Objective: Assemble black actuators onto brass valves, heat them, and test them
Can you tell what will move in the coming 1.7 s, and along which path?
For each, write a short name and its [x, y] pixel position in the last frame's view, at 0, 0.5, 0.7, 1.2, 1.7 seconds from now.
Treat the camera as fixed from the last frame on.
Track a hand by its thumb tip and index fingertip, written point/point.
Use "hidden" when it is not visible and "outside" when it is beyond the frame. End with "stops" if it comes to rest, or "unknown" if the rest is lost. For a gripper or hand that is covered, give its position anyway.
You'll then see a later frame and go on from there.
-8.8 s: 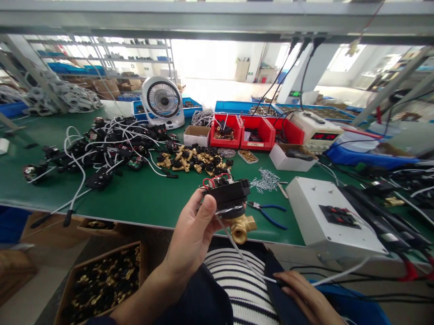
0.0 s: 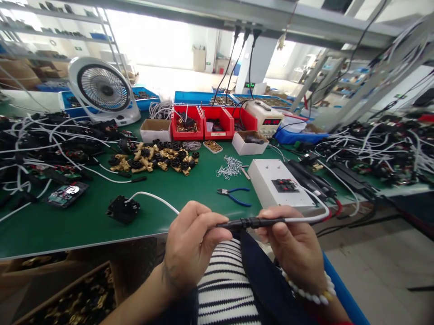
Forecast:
black actuator with white cable: [124, 209] [124, 209] [139, 215] [161, 192] [188, 199]
white test cable with black connector: [278, 221] [270, 231] [260, 224] stops
left hand: [231, 230]/[227, 221] [218, 220]/[212, 206] [152, 204]/[130, 190] [166, 184]/[159, 176] [193, 199]/[194, 187]
right hand: [275, 223]/[265, 217] [264, 227]/[252, 228] [264, 240]/[261, 252] [271, 160]/[268, 165] [269, 161]/[269, 166]

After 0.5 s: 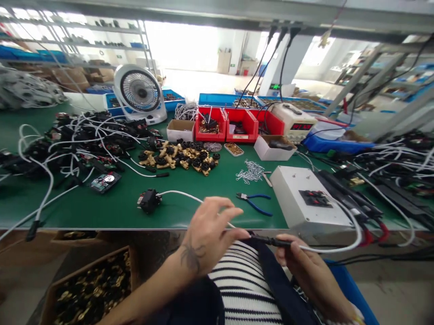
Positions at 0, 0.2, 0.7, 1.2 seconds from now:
black actuator with white cable: [149, 200] [160, 209] [180, 190] [205, 199]
white test cable with black connector: [293, 246] [281, 236] stops
left hand: [241, 226]/[234, 210] [175, 200]/[156, 185] [187, 183]/[180, 174] [210, 201]/[212, 188]
right hand: [288, 240]/[273, 240] [286, 255]/[281, 267] [299, 168]/[295, 173] [296, 169]/[295, 175]

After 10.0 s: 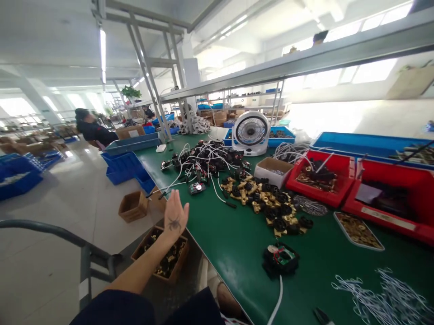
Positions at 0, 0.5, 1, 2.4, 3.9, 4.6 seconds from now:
black actuator with white cable: [280, 259] [280, 259] [280, 259] [286, 256] [298, 299] [313, 290]
brass valve with black cap: hidden hidden [242, 225] [286, 311] [278, 319] [289, 314]
left hand: [194, 203]/[188, 193] [235, 184]/[232, 180] [244, 223]/[248, 211] [297, 249]/[280, 238] [276, 272]/[296, 250] [282, 322]/[284, 251]

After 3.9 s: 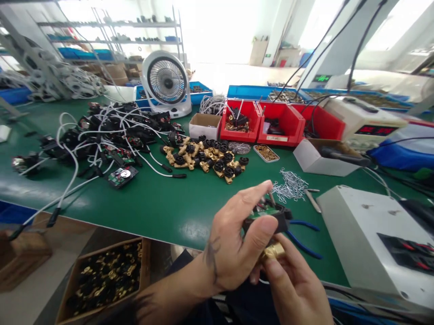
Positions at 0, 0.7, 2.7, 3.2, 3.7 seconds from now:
black actuator with white cable: [268, 219] [266, 205] hidden hidden [273, 187]
brass valve with black cap: [271, 250] [275, 238] hidden hidden [273, 212]
left hand: [272, 217]/[270, 183] [270, 247]/[257, 190] unknown
right hand: [271, 252]/[263, 229] [297, 234]/[271, 215] unknown

